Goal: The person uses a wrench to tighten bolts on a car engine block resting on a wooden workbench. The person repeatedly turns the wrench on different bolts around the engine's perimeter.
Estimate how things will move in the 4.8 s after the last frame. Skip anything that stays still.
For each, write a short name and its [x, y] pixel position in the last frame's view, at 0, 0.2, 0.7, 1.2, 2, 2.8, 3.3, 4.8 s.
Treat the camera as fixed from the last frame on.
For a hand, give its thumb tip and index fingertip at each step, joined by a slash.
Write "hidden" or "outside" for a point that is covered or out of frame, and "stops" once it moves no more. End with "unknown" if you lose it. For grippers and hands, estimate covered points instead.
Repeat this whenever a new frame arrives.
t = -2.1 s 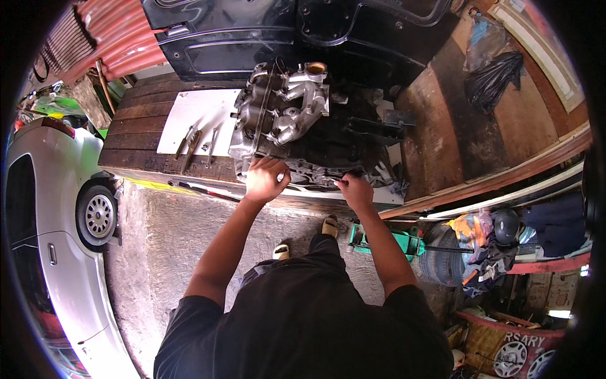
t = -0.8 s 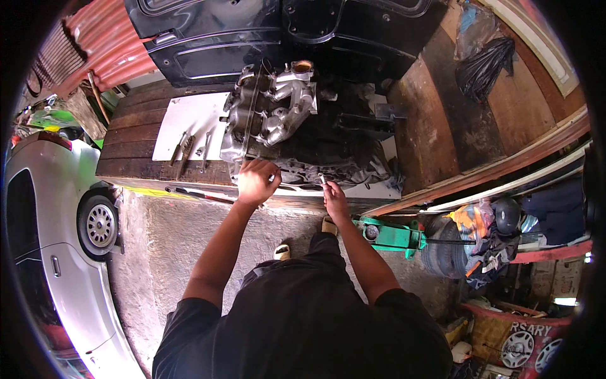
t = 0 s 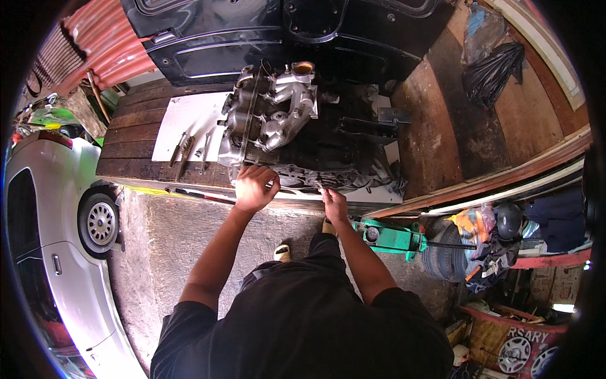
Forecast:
right hand: [323, 190]/[321, 189] [323, 190]/[324, 188] [324, 188]/[328, 189] [332, 185]/[338, 185] [339, 196]/[337, 195] [321, 191]/[320, 192] [328, 189]/[333, 191] [321, 190]/[320, 188]

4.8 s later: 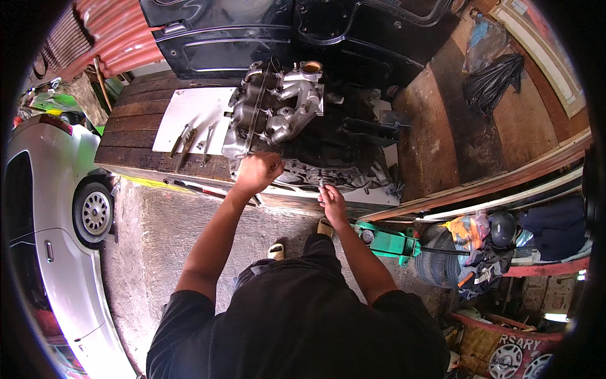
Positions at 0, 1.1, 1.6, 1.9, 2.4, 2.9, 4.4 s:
right hand: [320, 189]/[319, 187] [324, 186]/[327, 188] [329, 183]/[336, 184] [327, 180]/[334, 180] [328, 190]/[324, 191] [320, 189]/[322, 188] [327, 181]/[332, 180]

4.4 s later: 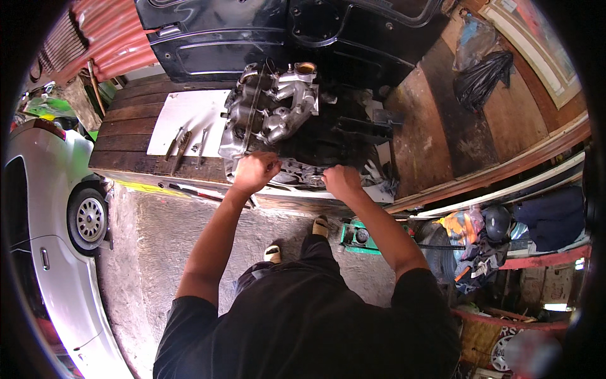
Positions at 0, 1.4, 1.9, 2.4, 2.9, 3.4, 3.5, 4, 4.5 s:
silver wrench: [321, 176] [310, 188] [311, 184] [318, 185] [321, 181] [320, 177] [321, 178] [316, 188] [317, 188]
left hand: [279, 164]/[273, 163] [269, 168]/[262, 169] [270, 165]/[263, 166] [272, 166]/[266, 167] [273, 165]/[266, 167] [273, 168]/[267, 170] [273, 170]/[266, 172] stops
right hand: [323, 179]/[328, 178] [313, 193]/[315, 190] [313, 189]/[315, 188] [320, 187]/[324, 187] [325, 184]/[327, 185] [325, 181]/[326, 180] [330, 182]/[329, 178] [316, 195]/[318, 191] [318, 191]/[320, 192]

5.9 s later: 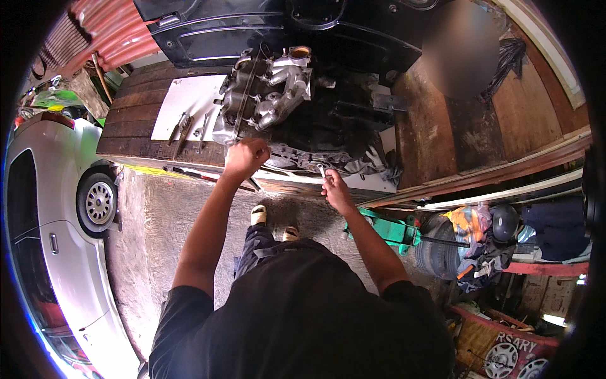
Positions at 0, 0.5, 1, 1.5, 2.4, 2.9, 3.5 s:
right hand: [322, 179]/[324, 175] [311, 176]/[312, 174] [314, 174]/[316, 173] [322, 172]/[331, 177] [319, 178]/[318, 177] [311, 175]/[312, 177] [313, 173]/[314, 176]

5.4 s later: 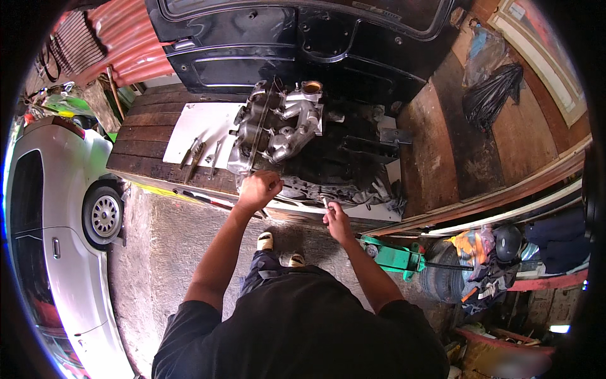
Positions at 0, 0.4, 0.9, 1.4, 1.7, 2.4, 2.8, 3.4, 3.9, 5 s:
silver wrench: [326, 204] [321, 199] [323, 198] [327, 194] [324, 191] [335, 202] [324, 200] [320, 200] [321, 200] [326, 193]
right hand: [328, 208]/[329, 204] [322, 203]/[324, 200] [325, 202]/[331, 201] [329, 197]/[336, 194] [327, 194]/[332, 191] [333, 206]/[333, 203] [323, 203]/[324, 200] [320, 204]/[322, 202] [325, 205]/[327, 201] [329, 197]/[334, 197]

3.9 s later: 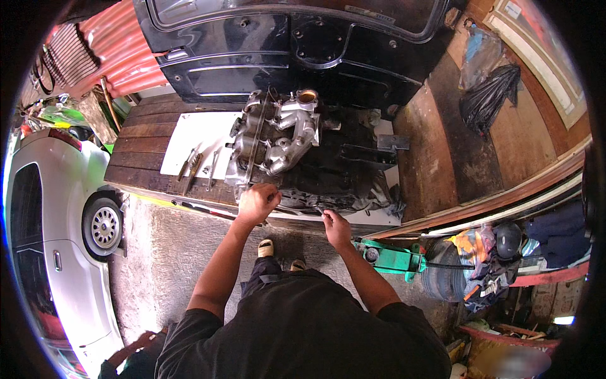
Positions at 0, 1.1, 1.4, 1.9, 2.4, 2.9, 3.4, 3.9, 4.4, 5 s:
silver wrench: [320, 211] [325, 204] [327, 208] [325, 209] [326, 215] [325, 213] [322, 207] [301, 207] [326, 212] [321, 215]

